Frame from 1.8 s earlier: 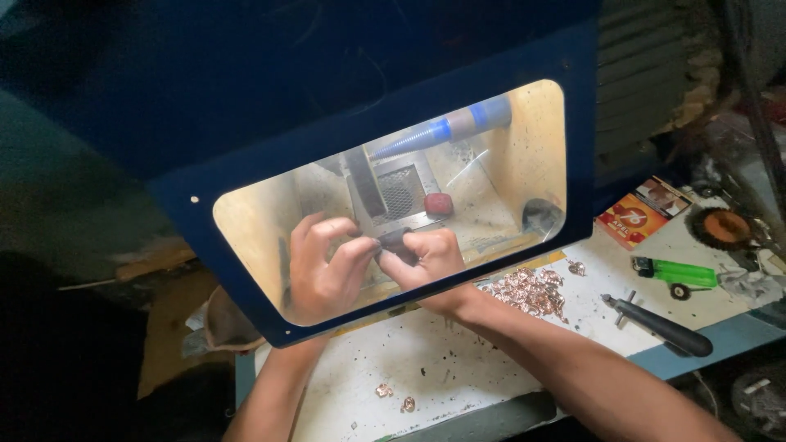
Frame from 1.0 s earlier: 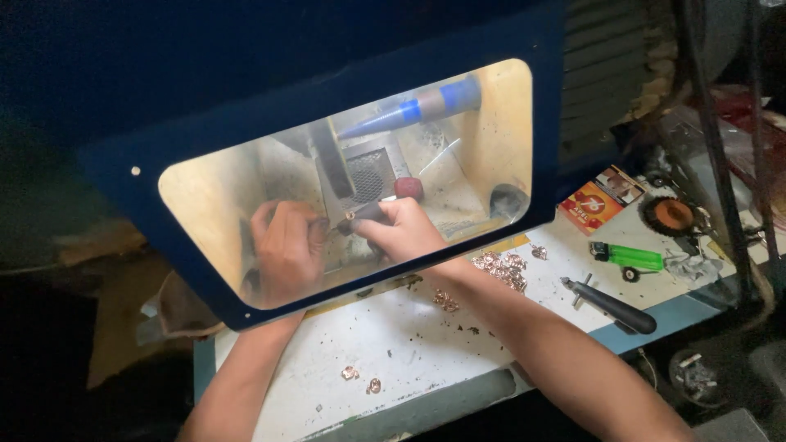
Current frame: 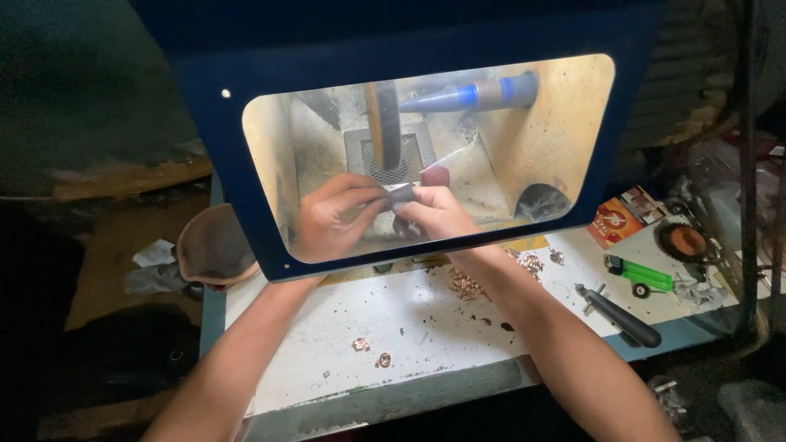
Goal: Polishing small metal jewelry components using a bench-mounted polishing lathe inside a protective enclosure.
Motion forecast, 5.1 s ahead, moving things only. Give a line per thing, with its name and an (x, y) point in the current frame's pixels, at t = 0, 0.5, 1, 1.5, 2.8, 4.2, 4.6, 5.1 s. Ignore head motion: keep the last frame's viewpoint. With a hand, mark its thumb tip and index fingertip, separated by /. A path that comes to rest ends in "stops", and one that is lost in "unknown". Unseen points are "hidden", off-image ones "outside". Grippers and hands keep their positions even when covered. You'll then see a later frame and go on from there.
small rose-gold jewelry piece: (389, 199) (375, 186) (374, 188) (376, 179) (368, 174) (376, 181) (374, 194) (374, 199)
left hand: (384, 199)/(387, 195) (368, 190)/(371, 181) (370, 186)/(370, 178) (373, 186)/(365, 169) (366, 181)/(356, 167) (372, 191)/(367, 178) (373, 199)/(375, 184) (370, 201)/(372, 193)
right hand: (393, 207)/(383, 212) (394, 199)/(385, 187) (367, 199)/(360, 204) (373, 180)/(382, 199) (366, 173)/(390, 197) (375, 190)/(396, 212) (372, 201)/(385, 216) (373, 210)/(370, 218)

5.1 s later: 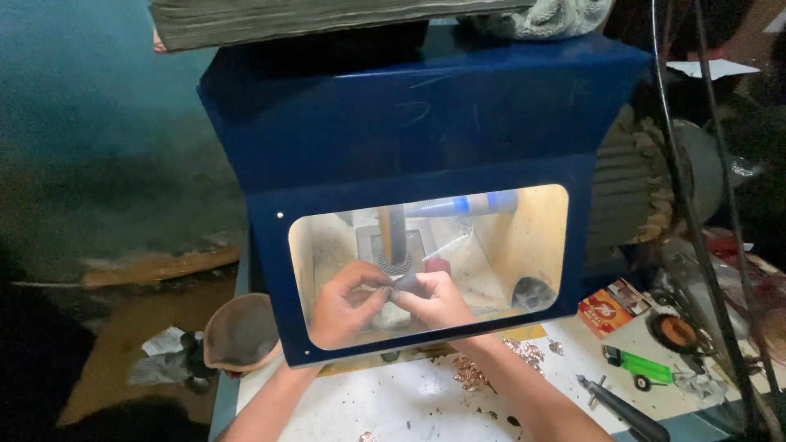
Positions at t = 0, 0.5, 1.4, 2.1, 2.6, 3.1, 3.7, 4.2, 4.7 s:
small rose-gold jewelry piece: (391, 286) (386, 281) (394, 270) (391, 267) (386, 266) (394, 272) (391, 268) (386, 281) (388, 283)
left hand: (388, 288)/(389, 281) (384, 284)/(386, 281) (387, 279)/(390, 274) (387, 274)/(388, 267) (382, 269)/(382, 264) (392, 280)/(386, 271) (385, 273)/(385, 270) (386, 285)/(389, 276) (384, 284)/(385, 279)
right hand: (390, 296)/(387, 304) (385, 297)/(411, 299) (392, 273)/(405, 294) (392, 270)/(409, 287) (385, 264)/(403, 282) (390, 269)/(413, 294) (387, 263)/(404, 288) (387, 288)/(400, 304) (385, 289)/(394, 303)

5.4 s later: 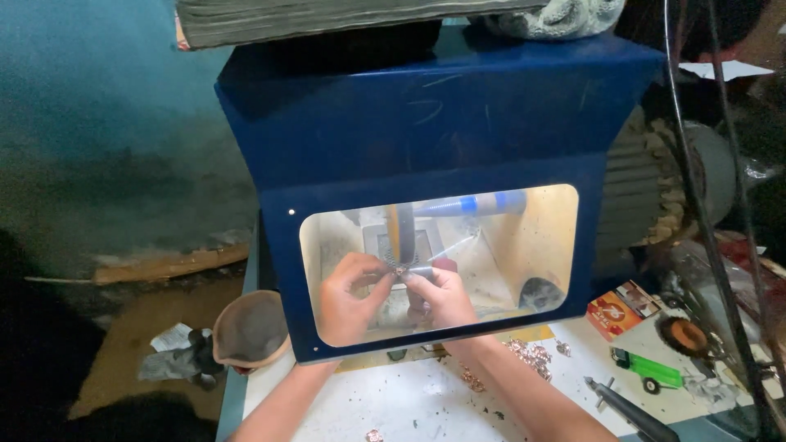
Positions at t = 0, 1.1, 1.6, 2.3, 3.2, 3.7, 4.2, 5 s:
left hand: (394, 274)/(391, 272) (389, 264)/(392, 261) (390, 274)/(390, 274) (395, 269)/(395, 267) (400, 284)/(399, 281) (393, 267)/(393, 265) (434, 320)/(434, 315) (361, 263)/(367, 255)
right hand: (401, 275)/(411, 292) (400, 268)/(410, 279) (394, 272)/(406, 295) (401, 265)/(415, 287) (401, 275)/(405, 301) (403, 266)/(405, 290) (451, 245)/(452, 256) (380, 323)/(383, 311)

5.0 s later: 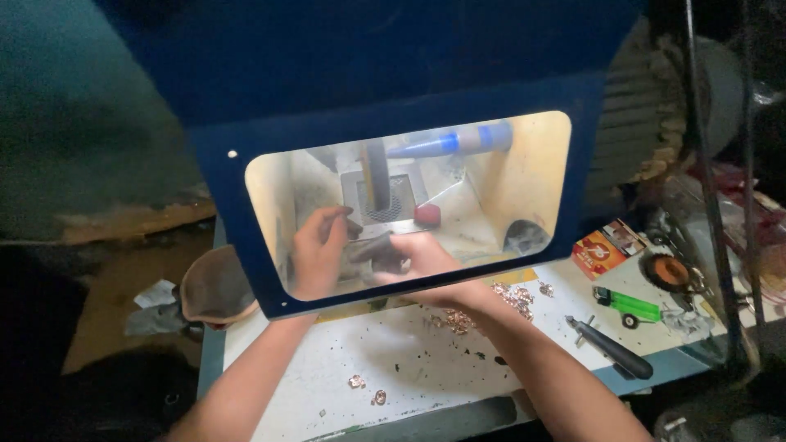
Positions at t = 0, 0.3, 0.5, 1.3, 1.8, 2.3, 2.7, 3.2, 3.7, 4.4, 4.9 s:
small rose-gold jewelry piece: (356, 382) (356, 382) (363, 351) (390, 237) (368, 224) (349, 216) (354, 218) (358, 218) (360, 220) (362, 221) (379, 229)
green polishing compound lump: hidden hidden hidden hidden hidden (376, 311) (379, 243) (372, 215) (379, 223) (373, 311) (373, 311)
left hand: (342, 218)/(348, 209) (339, 218)/(350, 211) (338, 219)/(351, 212) (383, 241)/(381, 226) (368, 225)/(365, 214) (351, 221)/(346, 205) (352, 224)/(346, 209) (358, 222)/(351, 209) (358, 227)/(352, 211) (363, 231)/(357, 213) (375, 237)/(366, 220)
right hand: (362, 281)/(365, 268) (354, 397)/(359, 362) (360, 407)/(360, 378) (388, 243)/(397, 218) (377, 251)/(386, 227) (369, 316)/(380, 285) (368, 253)/(389, 212) (365, 222)/(394, 202) (383, 226)/(406, 197) (362, 277)/(384, 265) (382, 238)/(396, 202)

